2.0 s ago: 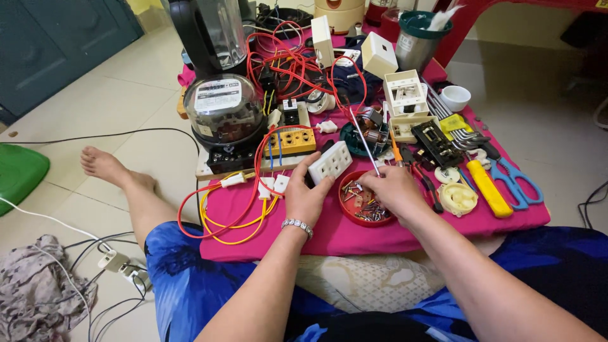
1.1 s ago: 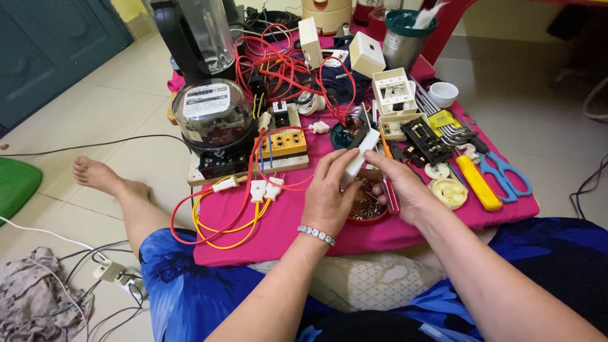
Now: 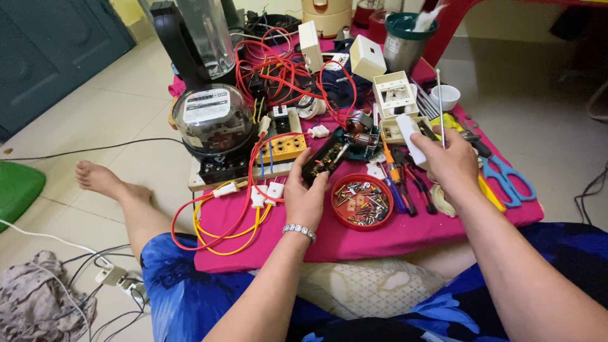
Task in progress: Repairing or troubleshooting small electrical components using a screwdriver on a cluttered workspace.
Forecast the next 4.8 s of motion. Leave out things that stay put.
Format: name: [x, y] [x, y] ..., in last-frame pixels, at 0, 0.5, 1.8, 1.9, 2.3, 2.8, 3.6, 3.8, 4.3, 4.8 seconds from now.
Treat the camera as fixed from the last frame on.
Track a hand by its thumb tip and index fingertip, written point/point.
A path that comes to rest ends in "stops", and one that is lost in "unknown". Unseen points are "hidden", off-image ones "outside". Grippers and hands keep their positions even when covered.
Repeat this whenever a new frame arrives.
white socket cover: [412, 140] [405, 153] stops
black socket base with brass contacts: [326, 158] [326, 167] [335, 174] [335, 173] [336, 173] [335, 172] stops
long screwdriver with red handle: [443, 135] [424, 147] [391, 227] [388, 226] [388, 224] [383, 214] [390, 216] [389, 216] [393, 212] [391, 210]
left hand: [324, 175]/[307, 148] [321, 178]/[306, 155] [327, 190]/[325, 167] [329, 189]/[326, 166] [329, 188]/[327, 167] [328, 188]/[326, 167] [326, 187]/[323, 166] [325, 186]/[323, 166] [325, 186]/[323, 166] [323, 187]/[323, 160]
right hand: [413, 137]/[434, 132] [416, 167]/[425, 143] [402, 235]/[388, 224] [407, 232]/[388, 221] [403, 235]/[385, 222] [399, 242]/[387, 214] [402, 239]/[396, 218] [405, 234]/[397, 222] [410, 238]/[402, 213] [410, 222]/[403, 217]

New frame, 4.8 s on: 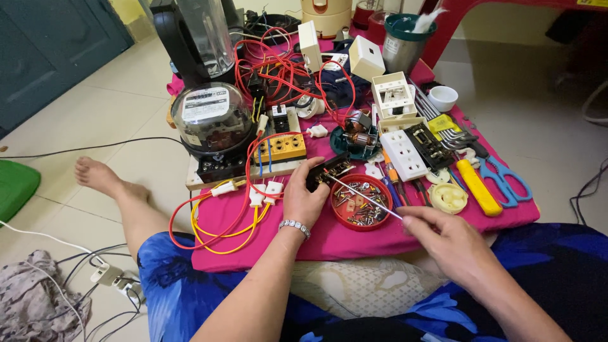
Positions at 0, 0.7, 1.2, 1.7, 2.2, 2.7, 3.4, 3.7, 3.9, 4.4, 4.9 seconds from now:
long screwdriver with red handle: [389, 211] [386, 214] [389, 212] [382, 218] [385, 208] [389, 182] [383, 189] stops
right hand: [408, 223]/[401, 218] [406, 238]/[400, 218] [409, 224]/[403, 216] [401, 220]/[388, 221] [403, 214]/[391, 214] [396, 191]/[393, 175] [340, 172]/[336, 166] [337, 175]/[334, 169] [338, 176]/[334, 170] [328, 176]/[331, 173] [330, 177]/[333, 174]

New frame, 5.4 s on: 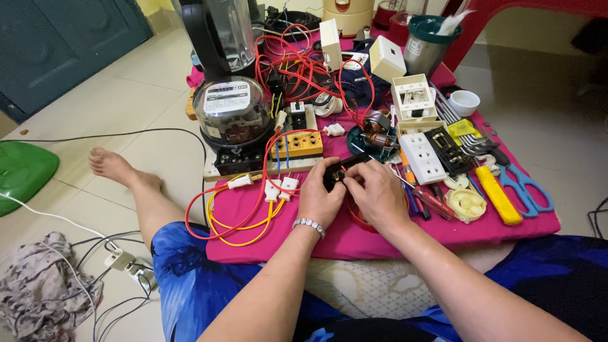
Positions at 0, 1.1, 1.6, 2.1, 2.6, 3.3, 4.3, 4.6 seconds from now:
right hand: [347, 183]/[349, 179] [366, 170]/[367, 166] [356, 172]/[360, 178] [360, 169]/[354, 174] [362, 176]/[365, 176] [358, 165]/[358, 177] [425, 206]/[427, 194] [432, 216]/[437, 200]

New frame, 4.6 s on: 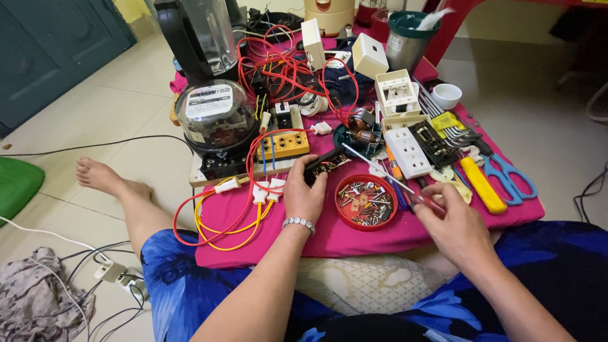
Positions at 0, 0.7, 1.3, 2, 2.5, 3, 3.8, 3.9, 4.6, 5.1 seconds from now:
long screwdriver with red handle: [397, 181] [392, 205] [389, 207] [384, 212] stops
right hand: [418, 211]/[423, 194] [415, 227]/[415, 220] [411, 224]/[411, 219] [415, 215]/[403, 240] [393, 224]/[401, 224] [401, 228]/[406, 228] [399, 233]/[402, 222] [402, 227]/[402, 227] [405, 220]/[397, 232] [398, 230]/[398, 222]

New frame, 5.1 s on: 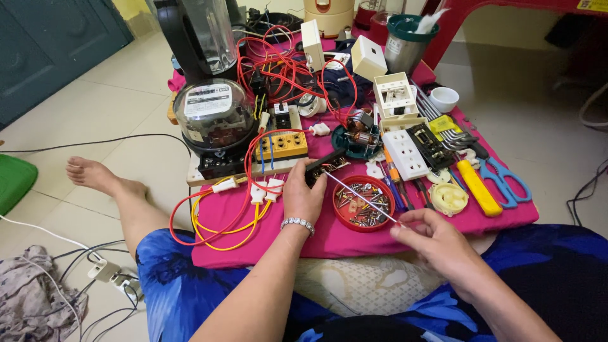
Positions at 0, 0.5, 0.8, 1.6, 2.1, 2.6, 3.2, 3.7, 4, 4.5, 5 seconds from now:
left hand: [323, 178]/[316, 164] [322, 177]/[316, 164] [321, 178]/[316, 164] [321, 179]/[316, 165] [317, 173]/[305, 157] [312, 171]/[299, 151] [310, 171]/[296, 149] [316, 180]/[309, 155] [317, 182]/[311, 156] stops
right hand: [397, 231]/[397, 224] [398, 232]/[401, 223] [398, 229]/[395, 218] [397, 225]/[384, 218] [395, 222]/[385, 214] [402, 230]/[391, 224] [398, 226]/[388, 219] [395, 219]/[383, 217] [396, 221]/[384, 232] [389, 233]/[381, 213] [388, 221]/[374, 218]

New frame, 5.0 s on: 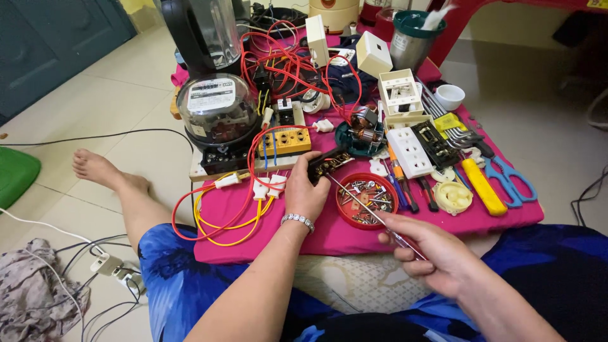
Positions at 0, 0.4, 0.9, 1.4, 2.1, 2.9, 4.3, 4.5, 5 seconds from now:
long screwdriver with red handle: [378, 219] [379, 217] [379, 212] [386, 214] stops
right hand: [392, 219]/[377, 217] [389, 225]/[376, 212] [386, 229]/[379, 210] [399, 224]/[391, 218] [399, 224]/[394, 213] [398, 226]/[397, 209] [411, 218]/[407, 206] [407, 227]/[405, 209] [407, 229]/[404, 213]

